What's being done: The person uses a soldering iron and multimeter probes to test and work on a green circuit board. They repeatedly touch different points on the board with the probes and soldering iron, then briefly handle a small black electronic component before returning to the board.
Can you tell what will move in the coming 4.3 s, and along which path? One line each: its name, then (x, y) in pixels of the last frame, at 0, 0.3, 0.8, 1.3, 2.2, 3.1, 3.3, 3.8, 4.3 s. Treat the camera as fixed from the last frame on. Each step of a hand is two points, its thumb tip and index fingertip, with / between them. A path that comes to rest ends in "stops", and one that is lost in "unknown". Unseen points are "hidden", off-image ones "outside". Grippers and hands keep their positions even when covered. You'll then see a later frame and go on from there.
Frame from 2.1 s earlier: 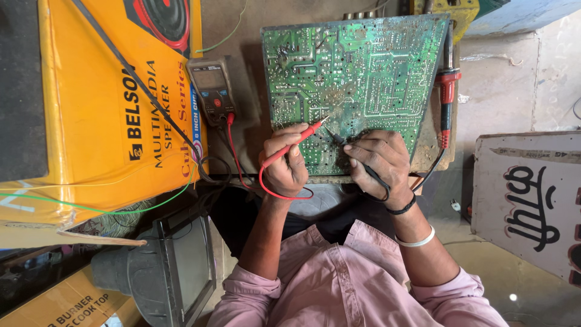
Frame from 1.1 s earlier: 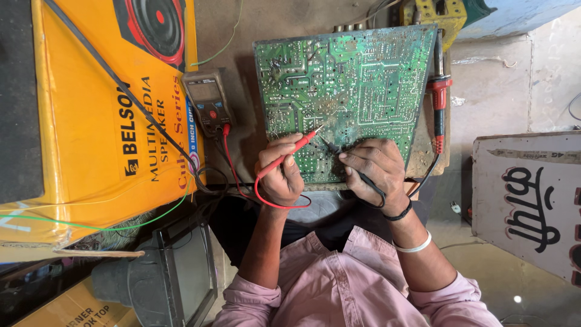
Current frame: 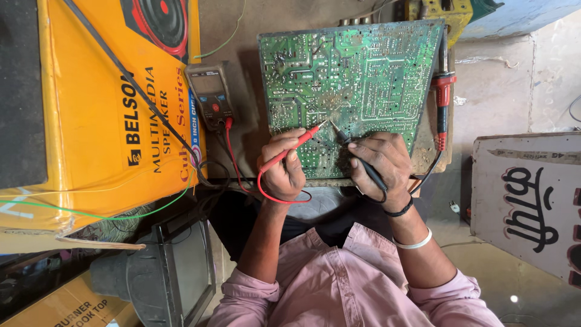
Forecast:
black multimeter probe: (359, 156) (359, 157) (359, 156) (361, 152) (360, 137) (356, 118) (355, 119) (357, 120) (359, 126)
right hand: (352, 155)/(353, 144) (352, 155)/(352, 144) (352, 155)/(353, 144) (355, 152)/(359, 139) (352, 141)/(357, 120) (350, 125)/(348, 106) (349, 125)/(346, 106) (351, 126)/(350, 108) (354, 131)/(353, 115)

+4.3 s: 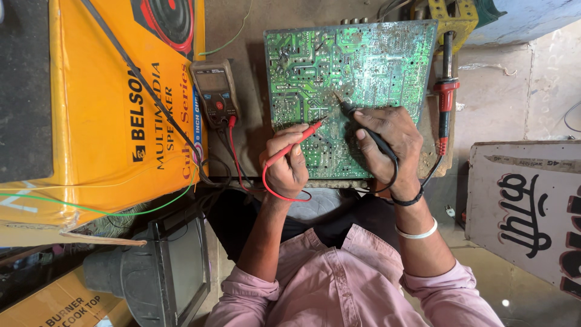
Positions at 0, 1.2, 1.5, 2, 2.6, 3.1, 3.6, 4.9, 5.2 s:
black multimeter probe: (365, 127) (365, 129) (365, 129) (357, 138) (355, 136) (353, 134) (353, 134) (345, 121) (346, 122)
right hand: (359, 133)/(360, 117) (359, 134)/(358, 120) (358, 134)/(358, 118) (350, 143)/(354, 128) (352, 143)/(349, 123) (352, 141)/(349, 125) (353, 143)/(349, 124) (346, 128)/(344, 112) (346, 130)/(343, 113)

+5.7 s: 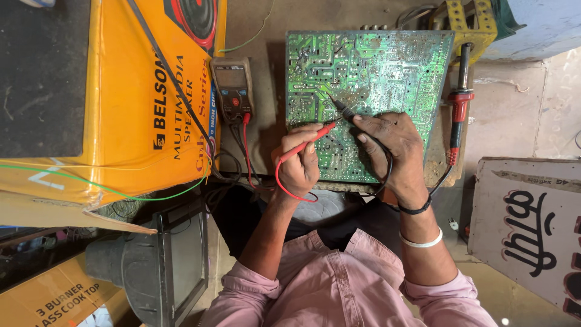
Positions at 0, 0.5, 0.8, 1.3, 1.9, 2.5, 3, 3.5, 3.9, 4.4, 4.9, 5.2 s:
black multimeter probe: (359, 124) (359, 124) (353, 125) (352, 122) (360, 129) (434, 177) (423, 167) (410, 163) (413, 167) (414, 159) (420, 152) (423, 149)
right hand: (360, 135)/(357, 119) (360, 135)/(357, 117) (358, 137)/(355, 120) (356, 132)/(353, 116) (361, 137)/(361, 121) (461, 183)/(457, 163) (410, 142)/(408, 128) (391, 147)/(395, 141) (392, 150)/(392, 148) (395, 141)/(395, 141) (392, 140)/(387, 130) (395, 134)/(388, 128)

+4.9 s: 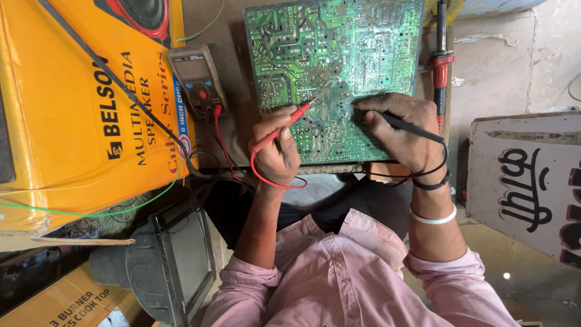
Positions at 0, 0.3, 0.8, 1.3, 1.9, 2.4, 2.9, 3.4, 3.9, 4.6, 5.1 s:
black multimeter probe: (400, 124) (403, 121) (404, 117) (404, 118) (402, 123) (404, 124) (404, 124) (403, 129) (384, 151) stops
right hand: (370, 115)/(364, 105) (372, 109)/(364, 103) (369, 108)/(363, 105) (368, 110)/(363, 106) (366, 112)/(362, 108) (367, 112)/(362, 110) (366, 115)/(364, 113) (369, 122)/(373, 107) (355, 133)/(359, 128) (357, 130)/(363, 127) (357, 128)/(363, 125)

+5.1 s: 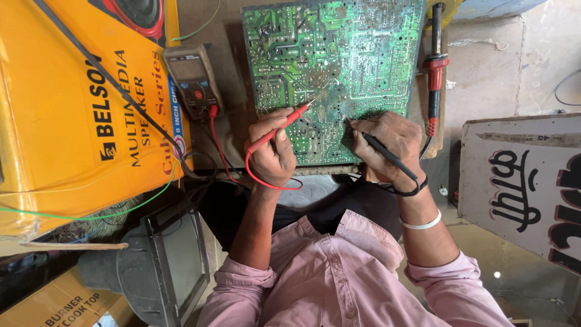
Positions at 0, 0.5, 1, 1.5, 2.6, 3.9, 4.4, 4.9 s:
black multimeter probe: (382, 150) (383, 149) (385, 149) (384, 150) (387, 147) (357, 176) (350, 186) (347, 187)
right hand: (354, 130)/(360, 128) (354, 131)/(361, 130) (356, 130)/(361, 128) (357, 130)/(361, 125) (356, 132)/(360, 127) (335, 163)/(335, 152) (334, 168)/(336, 155) (332, 168)/(333, 155)

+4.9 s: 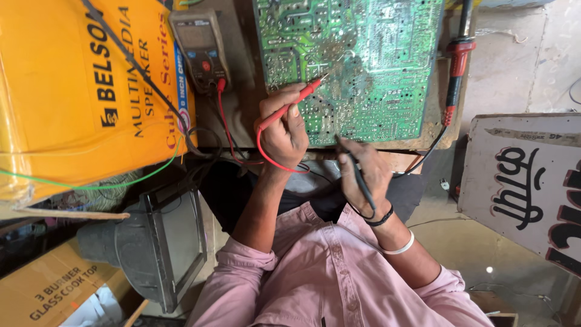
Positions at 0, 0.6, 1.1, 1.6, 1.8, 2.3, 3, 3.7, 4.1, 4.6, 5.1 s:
black multimeter probe: (357, 174) (351, 172) (352, 172) (355, 174) (354, 174) (353, 170) (373, 149) (376, 136) (376, 138) (376, 143) (371, 149)
right hand: (342, 153)/(345, 140) (336, 155)/(337, 142) (339, 154)/(339, 141) (340, 153)/(343, 139) (339, 155)/(341, 140) (340, 152)/(341, 138) (352, 148)/(344, 136) (352, 136)/(341, 122) (350, 142)/(340, 127) (355, 145)/(342, 130) (349, 150)/(338, 137)

